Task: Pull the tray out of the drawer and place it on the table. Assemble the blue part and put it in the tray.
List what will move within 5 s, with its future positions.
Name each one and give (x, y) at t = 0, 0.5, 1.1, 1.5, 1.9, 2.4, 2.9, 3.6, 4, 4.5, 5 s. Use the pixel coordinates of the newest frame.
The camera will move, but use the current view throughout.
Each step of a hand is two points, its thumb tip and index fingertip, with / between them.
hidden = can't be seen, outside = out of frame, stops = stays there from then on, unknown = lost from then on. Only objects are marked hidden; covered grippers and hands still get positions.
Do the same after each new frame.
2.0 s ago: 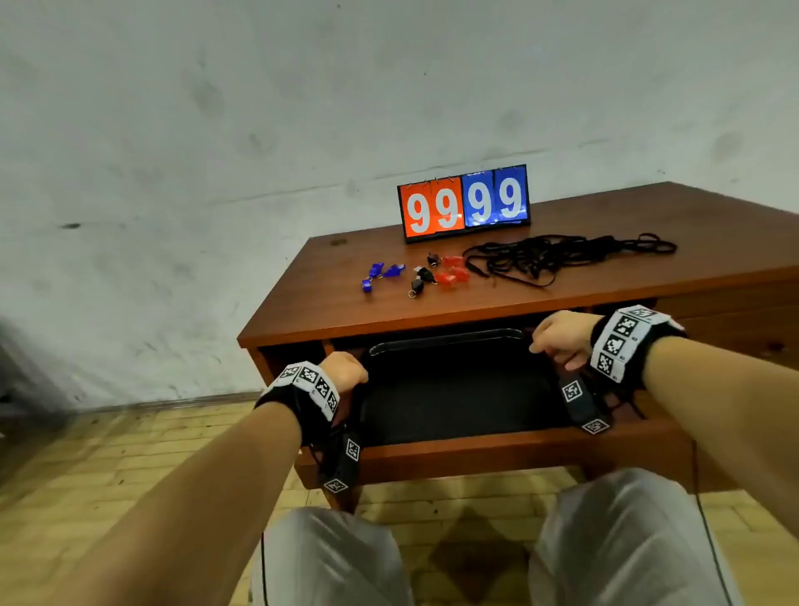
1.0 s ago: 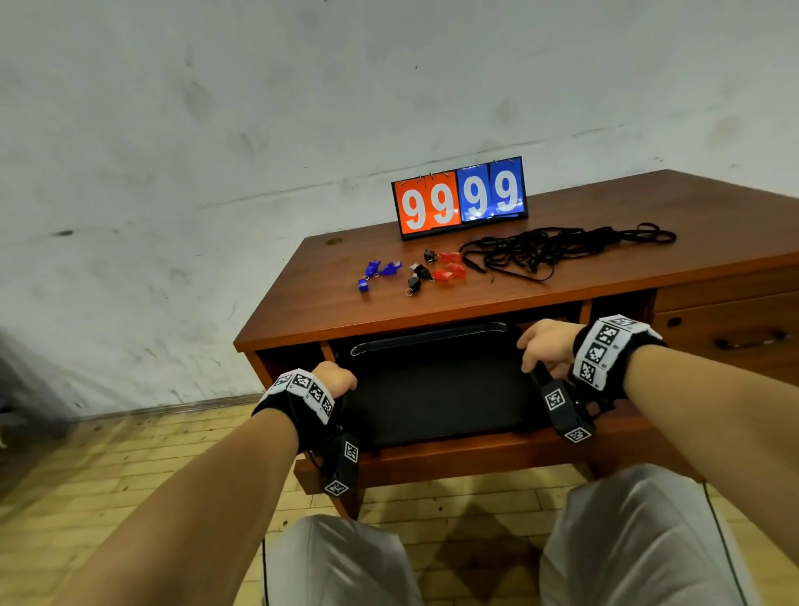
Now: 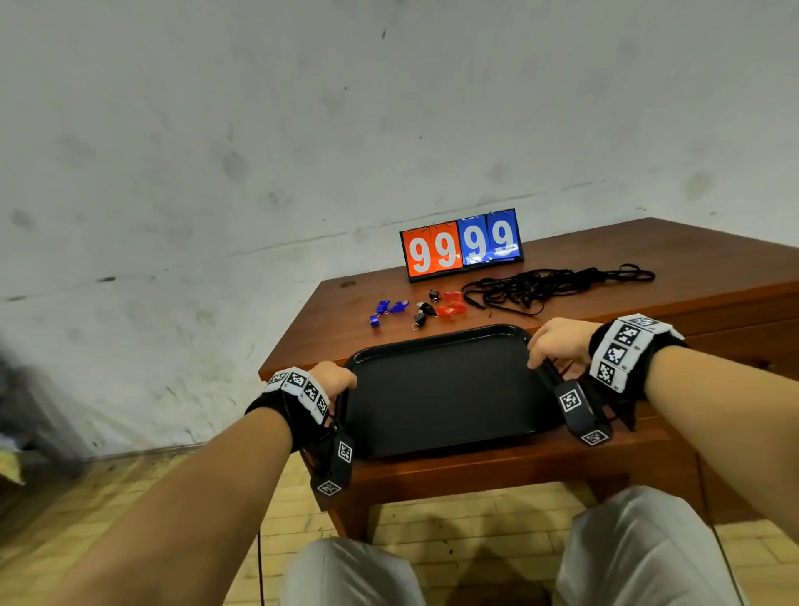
black plastic tray: (447, 392) (445, 358) (437, 336) (437, 329) (433, 322) stops
left hand: (353, 389)/(348, 394) (361, 361)/(356, 365) (372, 334)/(363, 341) (371, 329)/(367, 335) (371, 324)/(364, 323) (369, 320)/(368, 319) (357, 303)/(360, 300) (364, 308)/(368, 298) (363, 310)/(367, 302) (356, 306)/(359, 310) (366, 298)/(372, 297)
right hand: (529, 369)/(531, 360) (516, 332)/(511, 318) (494, 312)/(497, 302) (488, 307)/(490, 297) (483, 301)/(486, 294) (460, 298)/(464, 284) (404, 293)/(399, 281) (385, 299)/(378, 299) (385, 301)/(380, 301) (391, 294)/(385, 299) (393, 284)/(387, 287)

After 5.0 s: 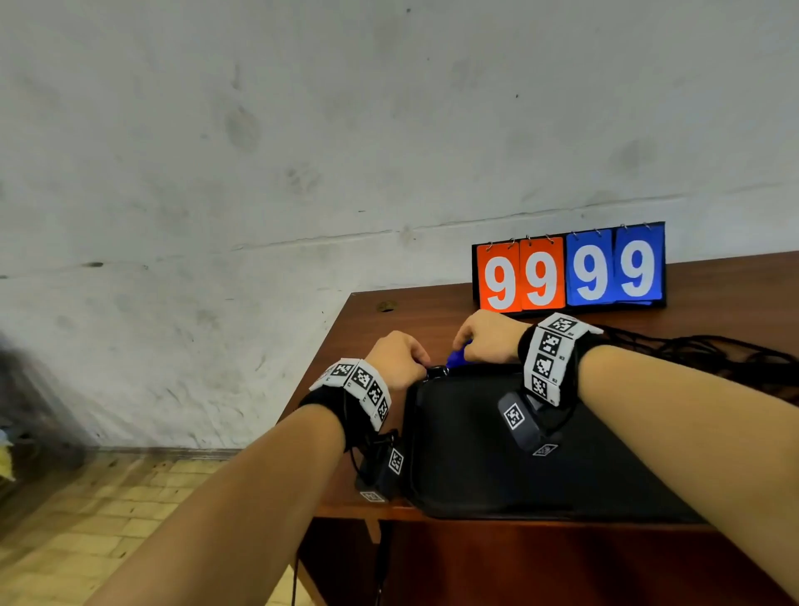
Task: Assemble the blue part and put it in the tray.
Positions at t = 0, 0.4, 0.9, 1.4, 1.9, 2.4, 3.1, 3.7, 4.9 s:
blue whistle: (457, 357) (476, 390) (470, 386) (466, 370) (452, 371) (447, 385) (445, 388) (445, 387) hidden
left hand: (420, 370)/(430, 369) (434, 386)/(444, 386) (431, 386)/(441, 385) (433, 385)/(443, 387) (438, 388)/(449, 393) (434, 389)/(443, 389) (428, 396)/(432, 379) (433, 396)/(435, 378) (474, 351)/(475, 358)
right hand: (469, 351)/(456, 350) (485, 385)/(480, 386) (487, 388)/(480, 385) (476, 379)/(475, 373) (457, 375)/(459, 369) (456, 389)/(454, 384) (453, 388)/(448, 385) (452, 385)/(443, 377) (555, 354)/(537, 344)

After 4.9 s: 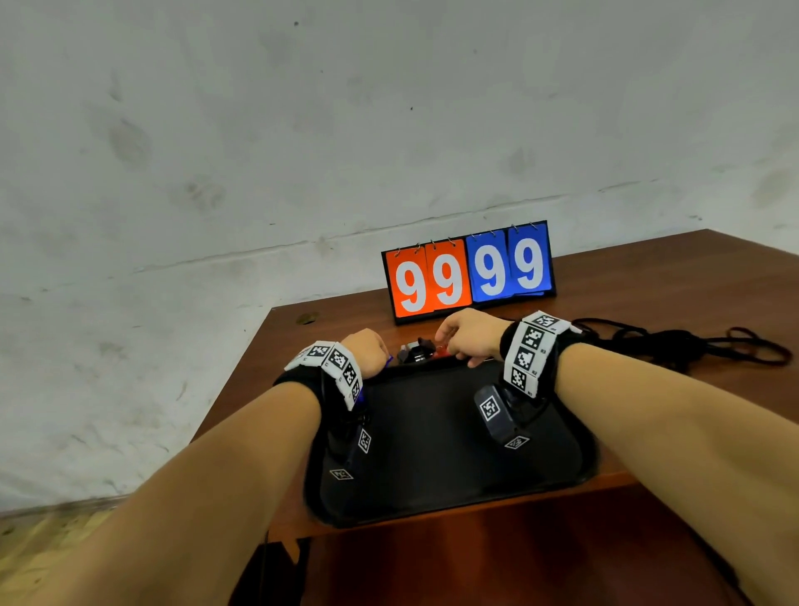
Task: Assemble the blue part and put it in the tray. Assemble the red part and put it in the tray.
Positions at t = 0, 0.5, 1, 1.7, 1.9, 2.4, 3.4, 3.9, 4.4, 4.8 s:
blue whistle: (390, 360) (389, 358) (386, 336) (390, 344) (388, 344) (380, 347) (379, 344) (372, 347) (372, 356) (377, 367)
red whistle: (442, 351) (443, 350) (437, 353) (436, 351) (436, 351) (426, 342) (396, 347) (401, 356) (412, 361) (400, 368)
left hand: (382, 356)/(385, 362) (379, 360)/(380, 367) (373, 348)/(384, 343) (386, 352)/(382, 335) (386, 354)/(382, 338) (379, 347)/(375, 341) (378, 340)/(383, 339) (368, 346)/(382, 342) (371, 358)/(381, 352) (371, 360)/(384, 357)
right hand: (453, 351)/(437, 342) (456, 348)/(440, 344) (446, 353)/(443, 355) (444, 351)/(433, 347) (450, 348)/(435, 345) (442, 347)/(429, 337) (404, 348)/(399, 342) (395, 353)/(397, 355) (395, 360)/(398, 356) (389, 363)/(384, 361)

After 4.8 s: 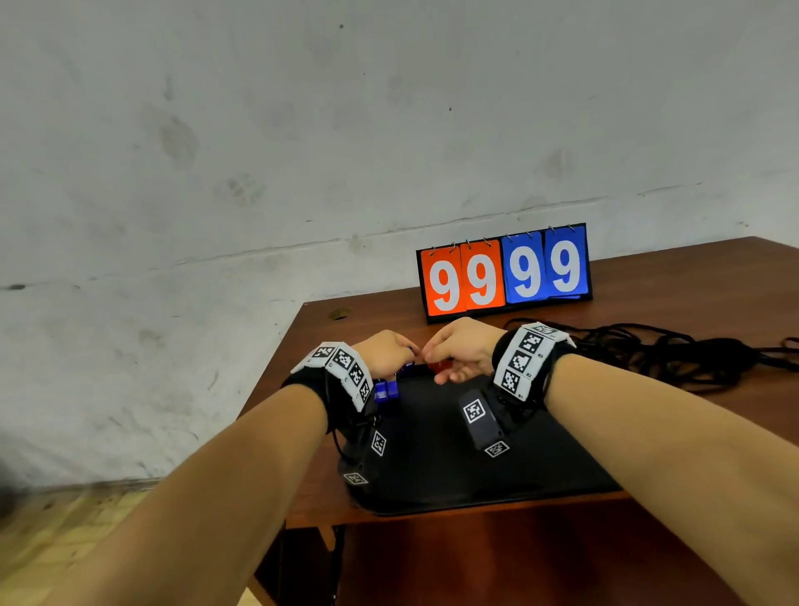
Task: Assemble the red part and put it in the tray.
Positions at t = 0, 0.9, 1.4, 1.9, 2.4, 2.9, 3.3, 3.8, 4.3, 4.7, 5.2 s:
blue whistle: (409, 364) (408, 376) (408, 382) (404, 385) stops
red whistle: (438, 365) (434, 372) (433, 375) (429, 380) (429, 375) (416, 381) (415, 382) (414, 382) (414, 383) (419, 388) (419, 388)
left hand: (409, 355)/(421, 354) (409, 385)/(417, 377) (407, 398)/(416, 372) (398, 395)/(404, 360) (398, 396)/(397, 371) (398, 396)/(400, 375) (397, 402)/(400, 377) (390, 402)/(397, 377) (391, 398)/(395, 374) (426, 358)/(430, 351) (474, 346)/(480, 341)
right hand: (427, 359)/(422, 357) (428, 390)/(422, 378) (437, 397)/(423, 377) (423, 396)/(421, 369) (424, 394)/(420, 368) (416, 397)/(406, 371) (414, 396)/(405, 371) (410, 394)/(406, 376) (411, 390)/(408, 371) (464, 358)/(457, 347) (538, 344)/(525, 333)

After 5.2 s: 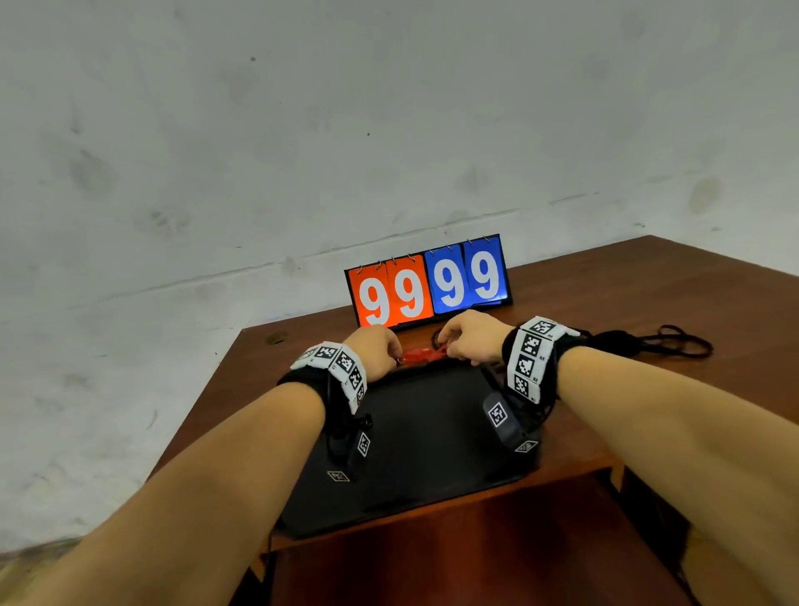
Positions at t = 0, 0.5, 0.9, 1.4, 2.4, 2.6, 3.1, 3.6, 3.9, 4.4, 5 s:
red whistle: (416, 355) (414, 357) (417, 355) (420, 353) (360, 357) (359, 365) (351, 363) (371, 379) (366, 382) (366, 398) (364, 405)
red whistle: (433, 355) (427, 359) (427, 357) (427, 356) (388, 364) (380, 366) (384, 379) (388, 386) (389, 379) (387, 388) (383, 394)
left hand: (392, 359)/(400, 354) (410, 358)/(415, 351) (413, 367)/(418, 361) (412, 362)/(418, 362) (353, 352)/(350, 352) (347, 366)/(351, 357) (354, 374)/(356, 361) (365, 374)/(367, 367) (360, 373)/(364, 369) (363, 386)/(368, 376) (362, 398)/(365, 390)
right hand: (449, 352)/(440, 342) (435, 360)/(424, 357) (428, 366)/(423, 361) (437, 364)/(427, 359) (370, 349)/(374, 346) (359, 348)/(360, 352) (362, 364)/(358, 367) (367, 371)/(363, 372) (385, 390)/(367, 364) (387, 389)/(375, 377) (384, 395)/(371, 386)

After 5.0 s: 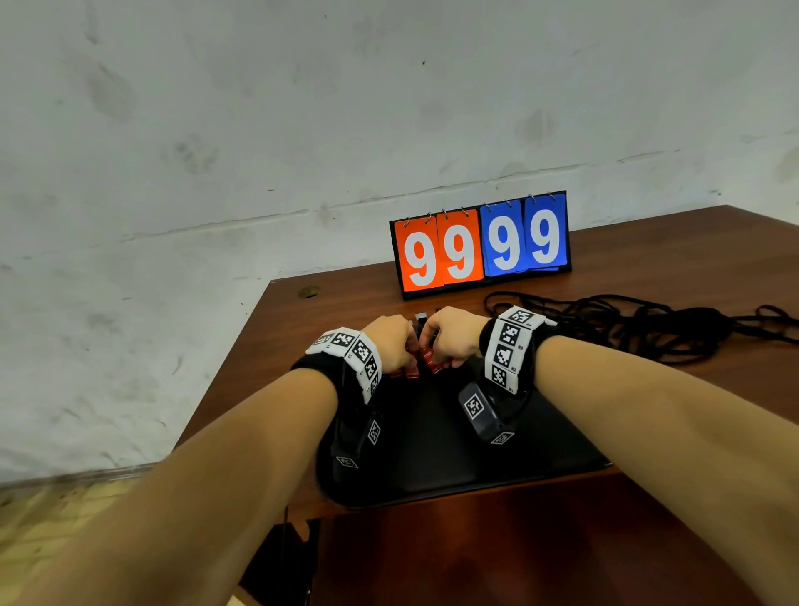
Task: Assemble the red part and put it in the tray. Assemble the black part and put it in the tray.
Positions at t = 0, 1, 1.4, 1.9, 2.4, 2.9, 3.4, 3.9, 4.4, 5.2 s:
black whistle: hidden hidden hidden hidden (423, 326) (423, 326) (426, 324) (428, 307) (430, 288) (447, 304)
black whistle: hidden hidden hidden hidden (439, 324) (439, 324) (445, 320) (457, 308) (469, 295) (463, 306)
left hand: (414, 363)/(415, 354) (408, 374)/(411, 351) (406, 373)/(407, 355) (408, 373)/(407, 355) (408, 339)/(411, 335) (416, 327)/(418, 324) (422, 330)/(433, 322) (428, 326)/(441, 321) (430, 299)/(431, 296) (439, 290)/(453, 286)
right hand: (438, 361)/(424, 351) (428, 368)/(420, 350) (425, 369)/(415, 351) (422, 371)/(409, 352) (458, 331)/(446, 316) (452, 326)/(438, 312) (447, 327)/(436, 318) (461, 314)/(459, 320) (465, 293)/(467, 275) (465, 304)/(461, 291)

